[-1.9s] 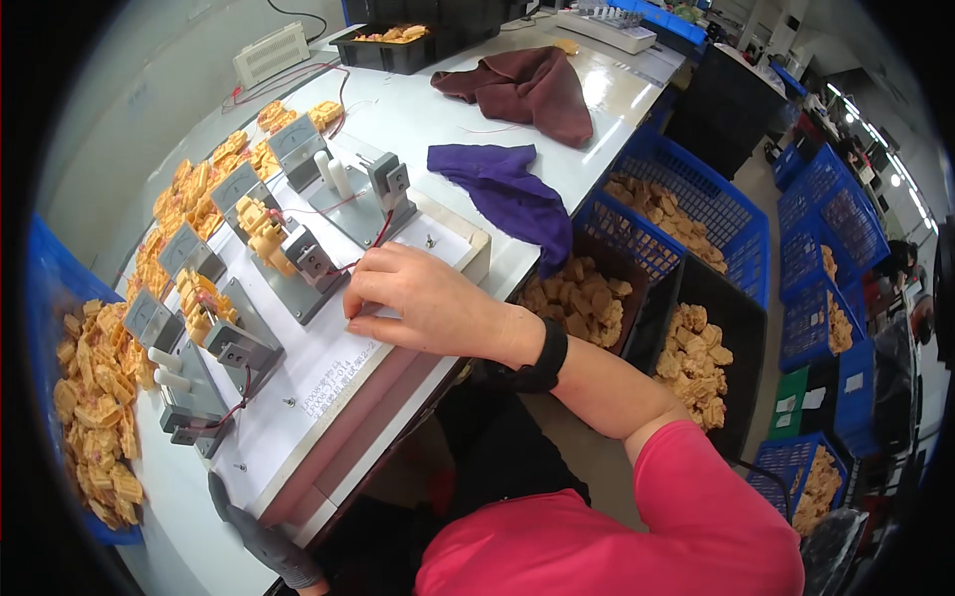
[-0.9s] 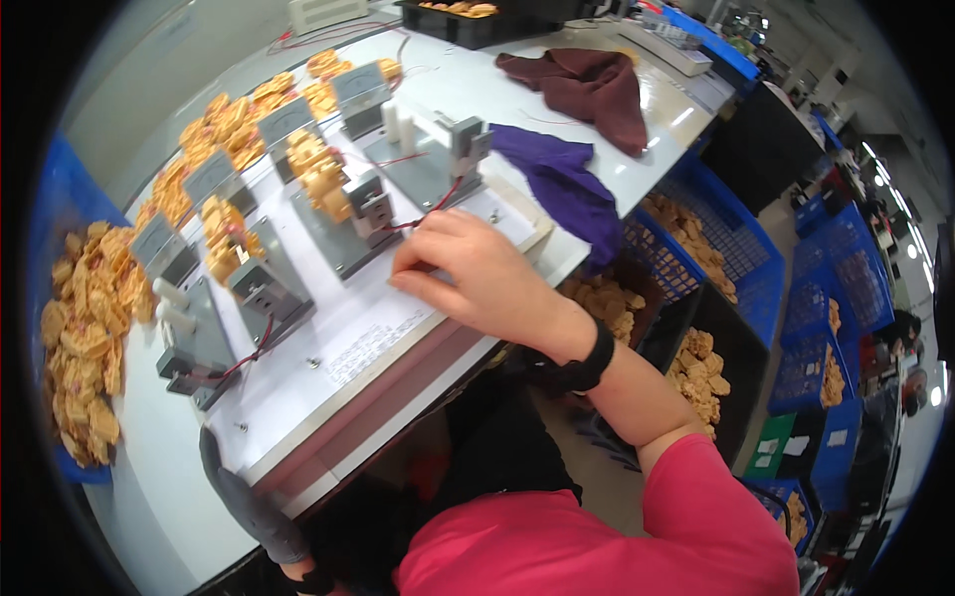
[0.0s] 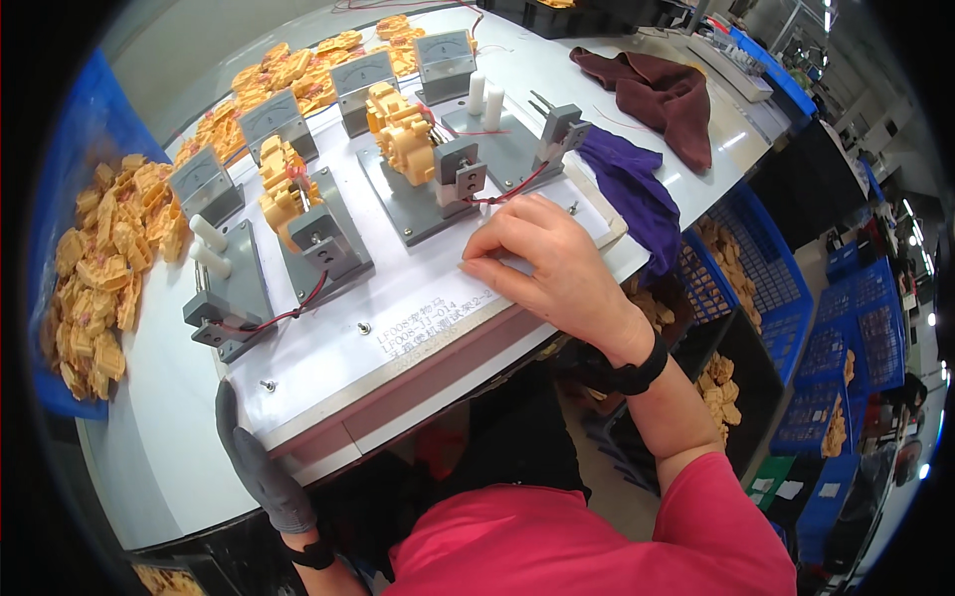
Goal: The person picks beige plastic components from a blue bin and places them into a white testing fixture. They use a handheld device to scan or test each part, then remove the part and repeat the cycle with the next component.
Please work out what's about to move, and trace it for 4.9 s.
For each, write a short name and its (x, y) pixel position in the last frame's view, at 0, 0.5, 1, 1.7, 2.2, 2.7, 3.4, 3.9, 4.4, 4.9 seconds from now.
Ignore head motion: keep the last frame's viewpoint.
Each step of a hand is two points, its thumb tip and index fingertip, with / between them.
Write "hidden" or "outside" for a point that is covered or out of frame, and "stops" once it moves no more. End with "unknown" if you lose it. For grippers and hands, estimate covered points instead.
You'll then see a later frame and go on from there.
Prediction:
beige plastic component with wires: (401, 134) (401, 134) (409, 149) (94, 495) hidden hidden hidden hidden hidden hidden
right hand: (476, 264)/(485, 256) (464, 235)/(488, 166) (434, 223)/(450, 186) (515, 160)/(512, 131) (503, 169)/(503, 124) (397, 320)/(389, 299) (394, 309)/(393, 299) (395, 309)/(393, 299) (396, 307)/(395, 297) (403, 306)/(400, 301)

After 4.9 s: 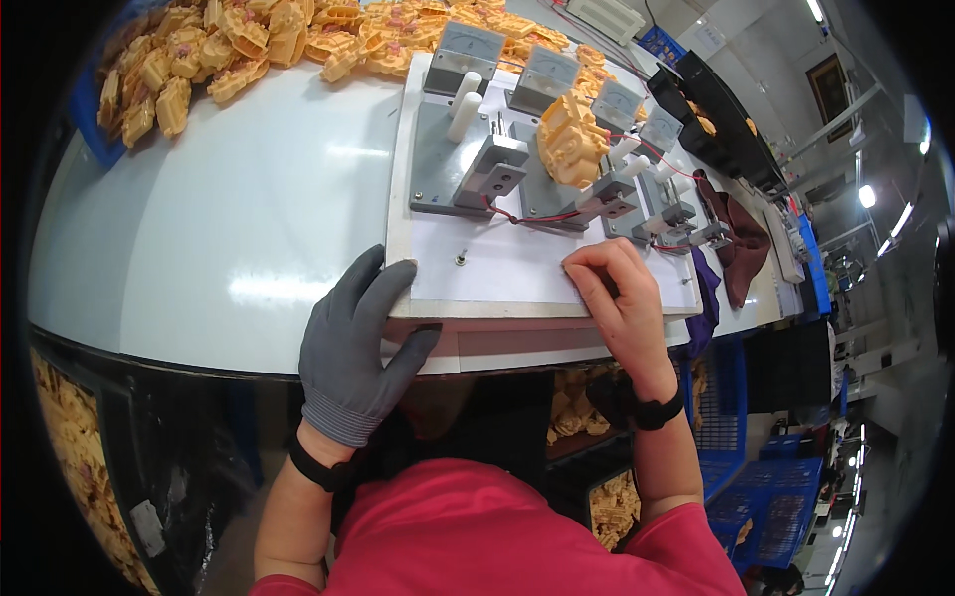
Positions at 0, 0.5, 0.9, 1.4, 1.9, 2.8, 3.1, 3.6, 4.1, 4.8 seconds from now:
beige plastic component with wires: (573, 142) (573, 142) (573, 142) (573, 142) (573, 142) (596, 102) (676, 345) (753, 337) (772, 261) hidden
left hand: (425, 332)/(404, 264) (430, 330)/(411, 263) (427, 333)/(408, 263) (424, 327)/(404, 261) (389, 303)/(375, 207) (574, 104)/(629, 106) (639, 355)/(715, 305) (507, 411)/(541, 323) (430, 399)/(436, 314) (282, 328)/(291, 317)
right hand: (577, 271)/(577, 266) (604, 256)/(602, 248) (666, 143)/(640, 134) (651, 157)/(619, 143) (604, 240)/(620, 194) (578, 219)/(592, 194) (641, 361)/(722, 297) (760, 328)/(748, 332) (751, 325)/(746, 322) (679, 321)/(651, 336)

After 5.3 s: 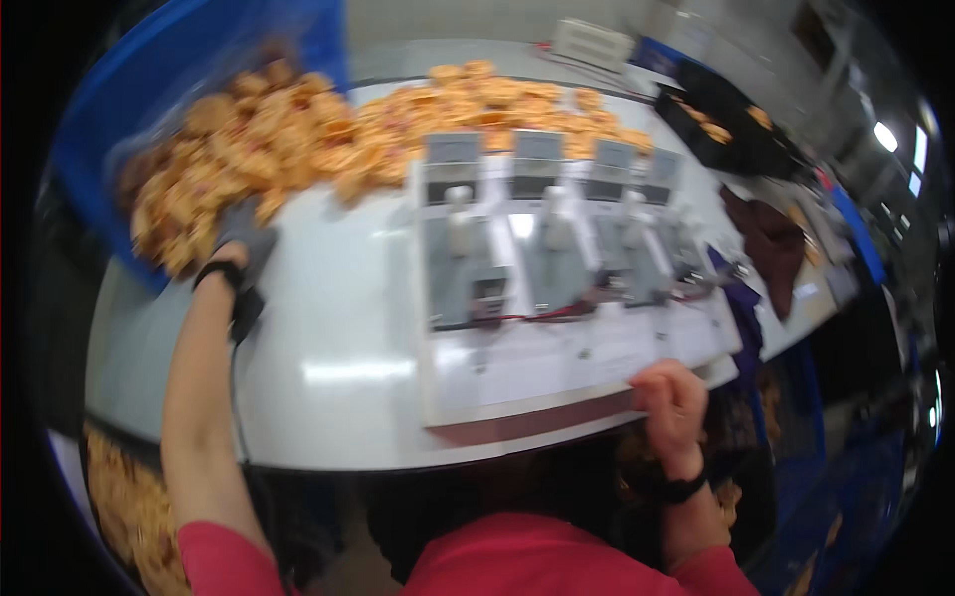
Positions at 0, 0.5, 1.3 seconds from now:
beige plastic component with wires: hidden (274, 284) (289, 344)
left hand: (263, 232)/(250, 199) (263, 308)/(260, 278) (284, 380)/(270, 341)
right hand: (644, 374)/(632, 383) (619, 375)/(618, 377) (644, 359)/(634, 363)

